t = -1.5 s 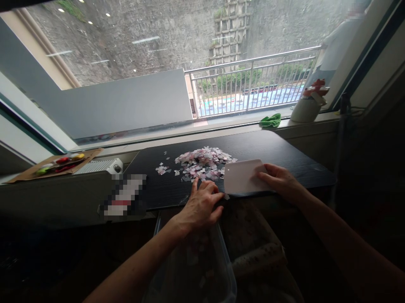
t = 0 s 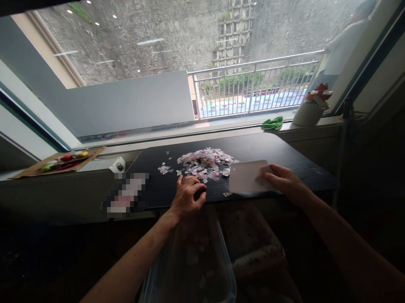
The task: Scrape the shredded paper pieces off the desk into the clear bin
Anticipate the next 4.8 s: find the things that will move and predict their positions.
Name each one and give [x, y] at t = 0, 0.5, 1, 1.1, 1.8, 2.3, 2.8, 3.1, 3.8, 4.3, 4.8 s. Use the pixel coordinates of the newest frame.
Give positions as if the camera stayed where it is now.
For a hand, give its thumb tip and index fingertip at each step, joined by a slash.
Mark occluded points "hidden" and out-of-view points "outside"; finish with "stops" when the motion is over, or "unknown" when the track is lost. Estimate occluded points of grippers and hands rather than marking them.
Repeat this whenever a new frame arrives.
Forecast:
white plastic scraper: [249, 177] [245, 180] [239, 166] [234, 166] [229, 174] [223, 180] [223, 172] [229, 175] [227, 180] [223, 190] [213, 180]
left hand: [204, 193]/[206, 190] [204, 194]/[206, 191] [203, 194]/[206, 191] [204, 194]/[206, 190] [201, 193]/[205, 191] [190, 200]/[196, 194] [193, 199]/[199, 192] [195, 198]/[201, 193] [196, 204]/[199, 198] [189, 205]/[192, 199] [182, 202]/[186, 195]
right hand: [260, 173]/[258, 172] [254, 177]/[252, 175] [250, 167]/[249, 166] [245, 169]/[244, 167] [239, 173]/[238, 172] [234, 178]/[234, 177] [231, 173]/[231, 171] [239, 176]/[237, 174] [235, 179]/[235, 178] [237, 189]/[237, 188] [223, 185]/[223, 184]

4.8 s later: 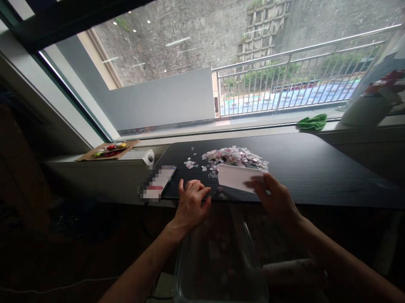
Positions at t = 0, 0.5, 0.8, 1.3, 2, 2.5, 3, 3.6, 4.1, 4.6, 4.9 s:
white plastic scraper: [240, 179] [243, 185] [239, 191] [246, 191] [241, 188] [238, 190] [246, 184] [251, 180] [249, 179] [247, 189] [250, 188]
right hand: [252, 186]/[252, 185] [256, 188]/[257, 189] [252, 195]/[253, 196] [259, 195]/[259, 197] [255, 191]/[255, 192] [251, 193]/[252, 195] [260, 188]/[260, 189] [265, 182]/[264, 181] [262, 183]/[261, 182] [261, 190]/[262, 192] [262, 191]/[262, 191]

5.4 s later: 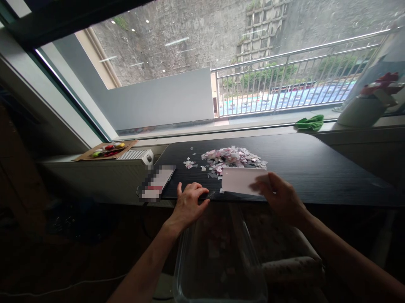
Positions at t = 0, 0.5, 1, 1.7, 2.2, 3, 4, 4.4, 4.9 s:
white plastic scraper: [244, 181] [290, 180] [283, 185] [282, 184] [287, 188] [271, 168] [290, 177] [294, 179] [286, 176]
left hand: [206, 199]/[209, 194] [216, 200]/[220, 191] [246, 209]/[250, 198] [250, 213]/[254, 202] [254, 220]/[261, 211] [231, 207]/[237, 197] [239, 202]/[242, 195] [254, 199]/[256, 192] [249, 204]/[254, 196]
right hand: [258, 182]/[258, 182] [305, 182]/[306, 183] [297, 185]/[293, 182] [297, 184]/[293, 183] [303, 186]/[297, 184] [285, 169]/[286, 169] [305, 178]/[304, 178] [308, 180]/[308, 181] [304, 181]/[302, 181]

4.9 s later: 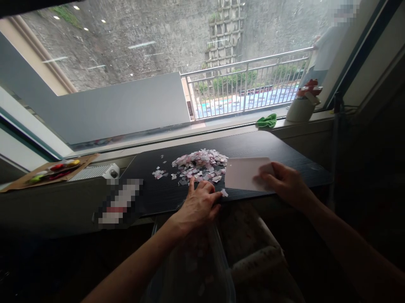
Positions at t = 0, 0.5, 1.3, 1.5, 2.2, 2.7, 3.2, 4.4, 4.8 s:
white plastic scraper: [247, 173] [244, 179] [240, 178] [241, 176] [231, 179] [232, 173] hidden [235, 175] [234, 182]
left hand: [219, 206]/[224, 197] [217, 198]/[221, 193] [213, 204]/[217, 198] [213, 203]/[216, 196] [211, 205]/[215, 199] [209, 207]/[213, 200] [214, 205]/[216, 201] [201, 203]/[206, 200] [189, 206]/[193, 201]
right hand: [261, 176]/[260, 176] [258, 179]/[259, 180] [251, 179]/[253, 181] [252, 178]/[254, 180] [242, 179]/[244, 179] [242, 175]/[241, 174] unknown

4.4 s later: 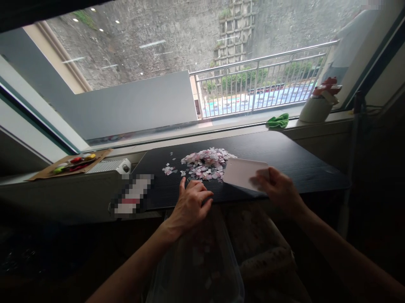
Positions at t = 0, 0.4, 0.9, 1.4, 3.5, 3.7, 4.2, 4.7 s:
white plastic scraper: [245, 174] [243, 181] [235, 184] [223, 186] [247, 168] [236, 178] [239, 173] [237, 182]
left hand: [210, 200]/[215, 198] [197, 202]/[201, 198] [199, 206]/[203, 200] [198, 205]/[199, 202] [189, 207]/[193, 200] [189, 207]/[193, 200] [182, 184]/[184, 185] [181, 185]/[183, 185]
right hand: [254, 179]/[256, 179] [251, 185]/[255, 185] [246, 184]/[246, 185] [233, 186]/[232, 185] [256, 173]/[256, 171] [249, 179]/[249, 177] [246, 178]/[249, 176] [249, 181]/[248, 181]

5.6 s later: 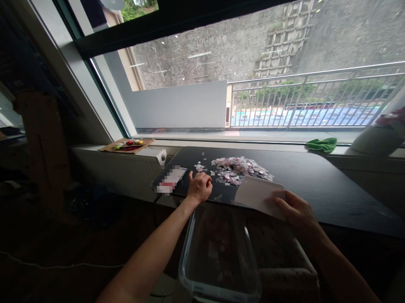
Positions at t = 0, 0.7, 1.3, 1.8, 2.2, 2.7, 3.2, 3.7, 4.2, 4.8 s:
white plastic scraper: [259, 196] [248, 188] [242, 188] [240, 190] [242, 192] [246, 185] [277, 177] [294, 187] [295, 189] [291, 192]
left hand: [209, 182]/[212, 184] [209, 182]/[211, 184] [209, 182]/[211, 184] [208, 182]/[211, 184] [209, 182]/[211, 184] [209, 181]/[211, 183] [209, 181]/[211, 183] [209, 182]/[210, 184] [210, 179]/[213, 180] [249, 203]/[253, 200]
right hand: [273, 197]/[269, 196] [257, 189]/[256, 187] [252, 190]/[251, 188] [251, 191]/[249, 190] [253, 191]/[251, 191] [257, 188]/[255, 187] [288, 182]/[286, 180] [306, 191]/[304, 189] [307, 193]/[306, 190] [302, 196]/[302, 194]

